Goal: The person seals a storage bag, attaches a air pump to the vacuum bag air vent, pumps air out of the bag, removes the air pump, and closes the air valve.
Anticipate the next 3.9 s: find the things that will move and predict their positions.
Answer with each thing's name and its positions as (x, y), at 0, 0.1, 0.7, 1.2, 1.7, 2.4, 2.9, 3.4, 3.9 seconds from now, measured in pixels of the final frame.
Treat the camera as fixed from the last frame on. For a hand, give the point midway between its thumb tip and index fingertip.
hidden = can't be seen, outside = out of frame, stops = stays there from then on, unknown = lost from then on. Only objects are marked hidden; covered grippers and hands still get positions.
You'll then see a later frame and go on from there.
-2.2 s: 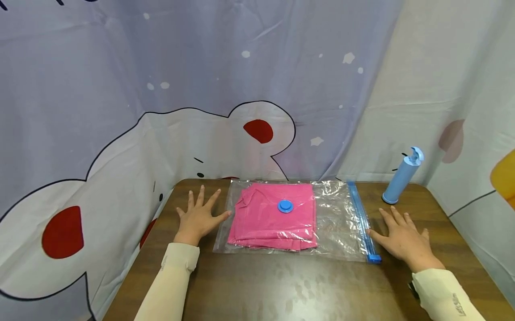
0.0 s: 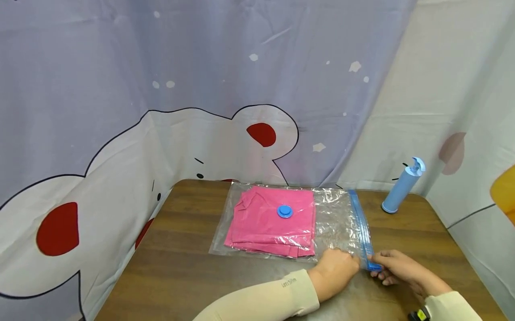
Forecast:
blue zipper slider clip: (374, 267) (373, 267) (376, 264) (375, 258) (375, 255) (374, 250) (371, 245) (371, 243) (370, 239)
left hand: (345, 264) (347, 264) (360, 265) (358, 260) stops
right hand: (363, 258) (365, 262) (367, 261) (365, 254) (364, 249) (364, 241) (365, 238) (367, 237) (366, 234)

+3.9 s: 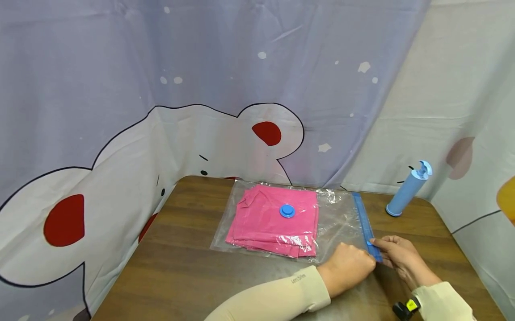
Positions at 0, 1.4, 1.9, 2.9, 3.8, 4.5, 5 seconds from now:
blue zipper slider clip: (373, 243) (373, 231) (374, 226) (372, 222) (372, 220) (371, 216) (372, 216)
left hand: (360, 260) (360, 259) (360, 259) (358, 263) (356, 268) (356, 271) (354, 273)
right hand: (368, 237) (365, 226) (364, 224) (363, 219) (363, 217) (362, 214) (360, 213)

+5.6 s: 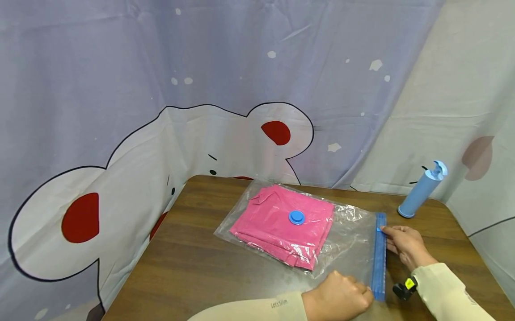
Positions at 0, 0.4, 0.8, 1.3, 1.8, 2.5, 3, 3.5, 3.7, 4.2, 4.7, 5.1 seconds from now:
blue zipper slider clip: (381, 229) (384, 227) (382, 224) (383, 222) (385, 220) (359, 197) stops
left hand: (359, 291) (358, 292) (357, 294) (356, 297) (356, 305) (356, 295) (368, 283) (323, 254) (287, 232) (264, 205) stops
right hand: (376, 226) (377, 225) (378, 224) (380, 222) (380, 220) (379, 229) (379, 237) (379, 234) (379, 234) (376, 236) (367, 221) (300, 210)

